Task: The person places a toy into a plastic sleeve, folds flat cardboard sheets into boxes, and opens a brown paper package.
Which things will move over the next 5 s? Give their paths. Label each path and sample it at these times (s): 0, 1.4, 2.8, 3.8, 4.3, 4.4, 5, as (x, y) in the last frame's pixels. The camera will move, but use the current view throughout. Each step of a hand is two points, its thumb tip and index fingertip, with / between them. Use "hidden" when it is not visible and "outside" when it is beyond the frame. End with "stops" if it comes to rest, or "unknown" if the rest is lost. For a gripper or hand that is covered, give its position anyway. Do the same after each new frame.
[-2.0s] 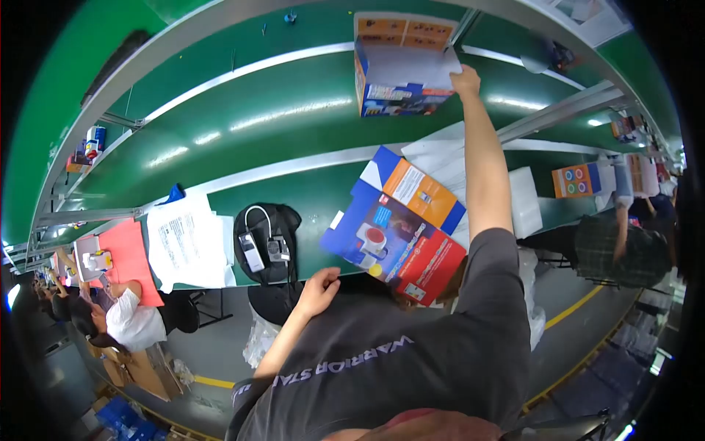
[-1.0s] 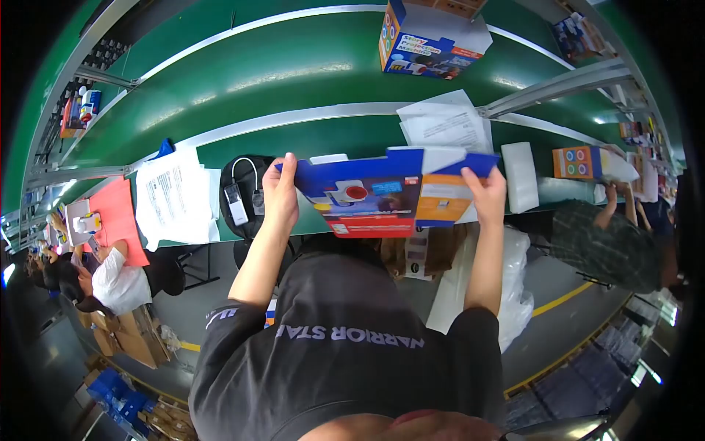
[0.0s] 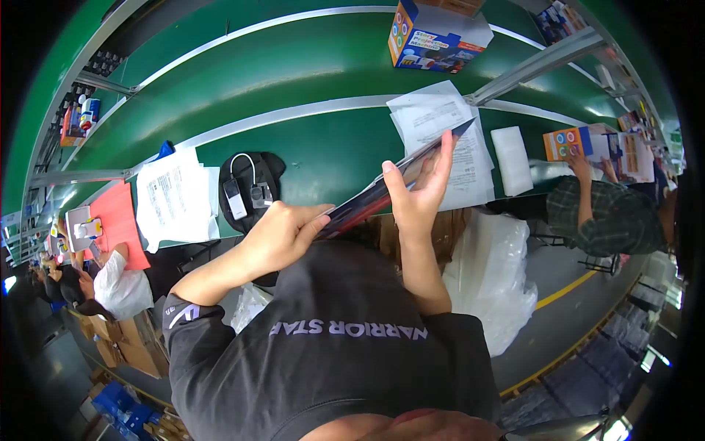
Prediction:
foldable blue and orange toy box: (380, 190) (342, 190) (341, 216) (338, 220) (366, 218) (370, 217) (362, 220)
left hand: (326, 218)/(335, 211) (253, 155)/(262, 157) (274, 211)/(275, 198) (282, 215)/(280, 191) (313, 227)/(323, 194) (317, 226)/(330, 195) (303, 211)/(305, 188)
right hand: (387, 164)/(446, 132) (384, 233)/(393, 225) (323, 252)/(354, 248) (321, 228)/(346, 225) (350, 210)/(369, 219) (356, 205)/(372, 217) (337, 224)/(357, 223)

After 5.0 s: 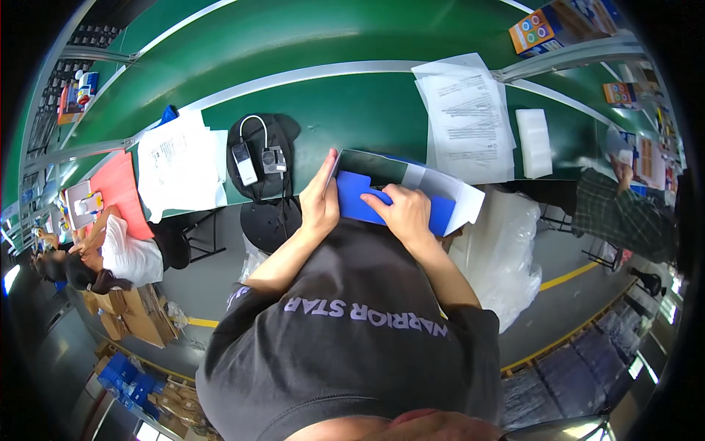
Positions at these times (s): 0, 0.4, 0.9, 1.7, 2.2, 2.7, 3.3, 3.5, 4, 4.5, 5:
foldable blue and orange toy box: (397, 194) (409, 186) (399, 176) (370, 170) (362, 173) (361, 172) (359, 172) (359, 171) (364, 172) (377, 151) (366, 146)
left hand: (330, 180)/(335, 156) (365, 201)/(378, 169) (351, 190)/(354, 157) (339, 156)/(326, 136) (327, 163)/(325, 149) (335, 164)/(323, 135) (335, 164)/(324, 140) (335, 159)/(325, 139) (331, 149)/(319, 136) (283, 210)/(274, 182) (311, 173)/(307, 159)
right hand: (367, 196)/(387, 196) (383, 176)/(398, 187) (470, 181)/(474, 171) (403, 155)/(420, 127) (402, 164)/(403, 157) (382, 166)/(397, 138) (385, 164)/(395, 137) (385, 160)/(397, 137) (402, 146)/(408, 133) (503, 197)/(478, 165) (443, 158)/(425, 156)

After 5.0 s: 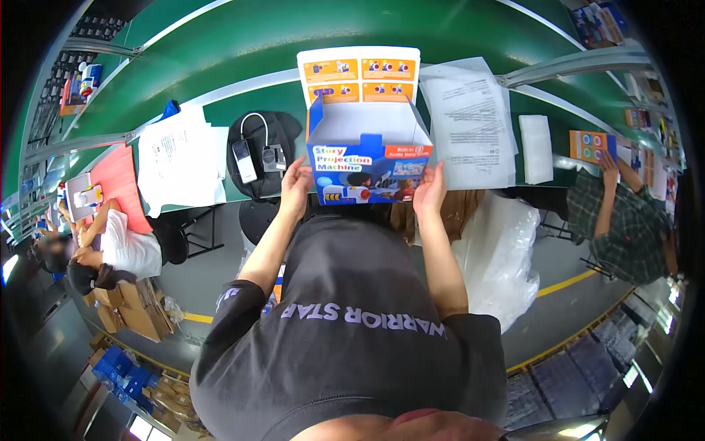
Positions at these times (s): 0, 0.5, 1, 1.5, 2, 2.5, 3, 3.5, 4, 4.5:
foldable blue and orange toy box: (367, 149) (370, 157) (369, 172) (369, 175) (367, 176) (365, 172) (366, 171) (368, 175) (376, 125) (393, 16)
left hand: (311, 174)/(307, 160) (304, 156)/(309, 155) (372, 192)/(373, 189) (370, 191)/(371, 166) (362, 203)/(365, 194) (367, 188)/(369, 170) (368, 181)/(372, 175) (320, 182)/(308, 153) (309, 137)/(305, 123) (345, 9)/(339, 5)
right hand: (445, 164)/(427, 160) (440, 158)/(431, 158) (410, 177)/(432, 151) (413, 173)/(431, 150) (412, 178)/(428, 155) (415, 172)/(426, 151) (415, 174)/(425, 156) (411, 196)/(429, 172) (438, 150)/(435, 136) (433, 185)/(437, 177)

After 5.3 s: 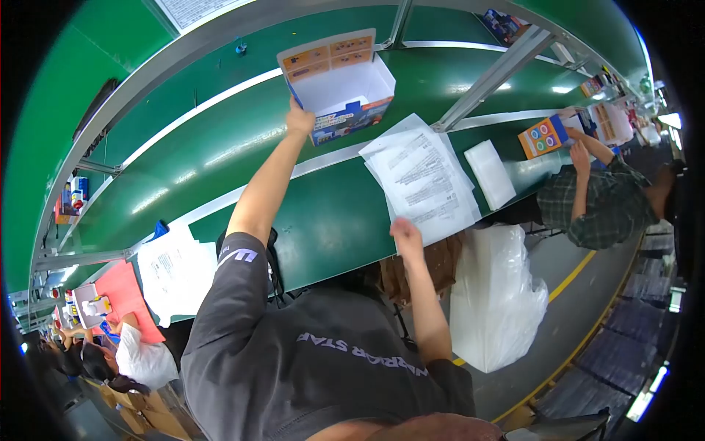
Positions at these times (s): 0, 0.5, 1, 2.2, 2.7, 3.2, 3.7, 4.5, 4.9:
foldable blue and orange toy box: (342, 95) (334, 120) (321, 133) (347, 124) (340, 118) (337, 81) (349, 79) (360, 76) (360, 76)
left hand: (306, 112)/(292, 95) (281, 135)/(273, 117) (273, 152)/(266, 138) (297, 153)/(291, 130) (293, 136)/(286, 118) (299, 99)/(286, 83) (320, 94)/(303, 85) (353, 282)/(357, 273) (345, 288)/(350, 282)
right hand: (392, 227)/(397, 220) (372, 115)/(379, 115) (357, 122)/(358, 119) (380, 112)/(383, 116) (377, 117)/(386, 112) (395, 236)/(402, 229) (398, 276)/(404, 272) (395, 326)/(394, 326) (385, 326)/(386, 325)

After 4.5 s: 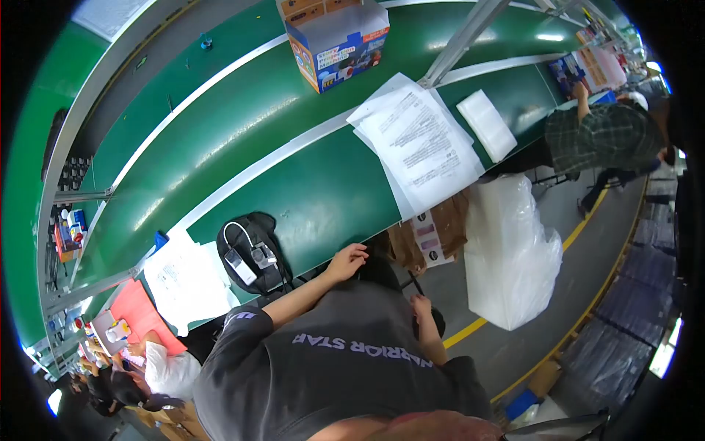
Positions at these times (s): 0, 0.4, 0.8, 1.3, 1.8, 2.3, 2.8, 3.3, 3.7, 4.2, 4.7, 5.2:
brown paper package with pink label strip: (427, 234) (427, 234) (427, 234) (434, 216) (427, 216) (427, 223) (426, 235) (442, 246) (445, 263) (446, 262) (448, 259) (450, 219)
crumpled brown paper wrapping with pink label strip: hidden hidden hidden hidden hidden hidden (448, 194) (448, 194) (420, 204) (432, 201) (425, 193) hidden
left hand: (361, 257)/(364, 247) (354, 264)/(359, 257) (350, 279)/(353, 273) (364, 262)/(365, 255) (402, 230)/(399, 220) (395, 228)/(393, 226) (397, 254)/(393, 254) (410, 244)/(411, 241) (393, 210)/(381, 210) (417, 241)/(418, 239) (387, 220)/(385, 222) (355, 269)/(351, 260)
right hand: (412, 295)/(411, 295) (401, 296)/(402, 295) (404, 298)/(403, 298) (416, 263)/(428, 257) (409, 252)/(412, 249) (460, 242)/(458, 239) (441, 275)/(456, 277) (447, 301)/(448, 299) (443, 322)/(442, 325) (438, 322)/(431, 324) (438, 320)/(433, 321) (459, 261)/(462, 261)

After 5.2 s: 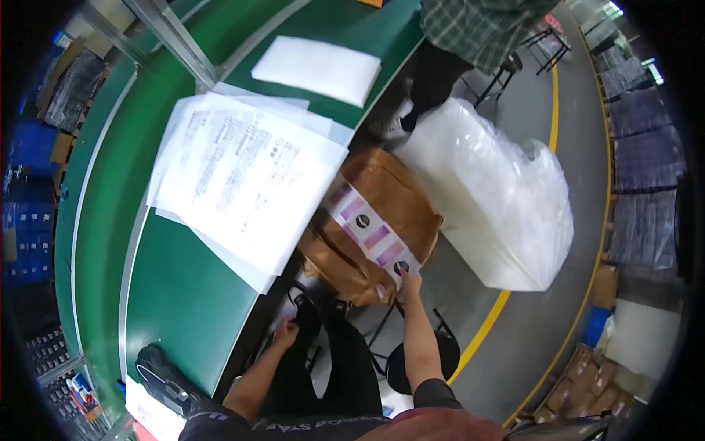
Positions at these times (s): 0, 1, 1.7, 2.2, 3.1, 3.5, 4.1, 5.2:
left hand: (298, 327)/(292, 318) (290, 309)/(286, 302) (290, 270)/(292, 262) (264, 263)/(265, 254) (291, 269)/(293, 260) (303, 277)/(306, 267) (305, 287)/(308, 275) (320, 285)/(327, 277)
right hand: (401, 268)/(407, 264) (377, 301)/(386, 295) (396, 157)/(402, 150) (423, 24)/(447, 16) (361, 278)/(366, 275) (371, 284)/(378, 281) (370, 329)/(373, 327) (333, 359)/(333, 359)

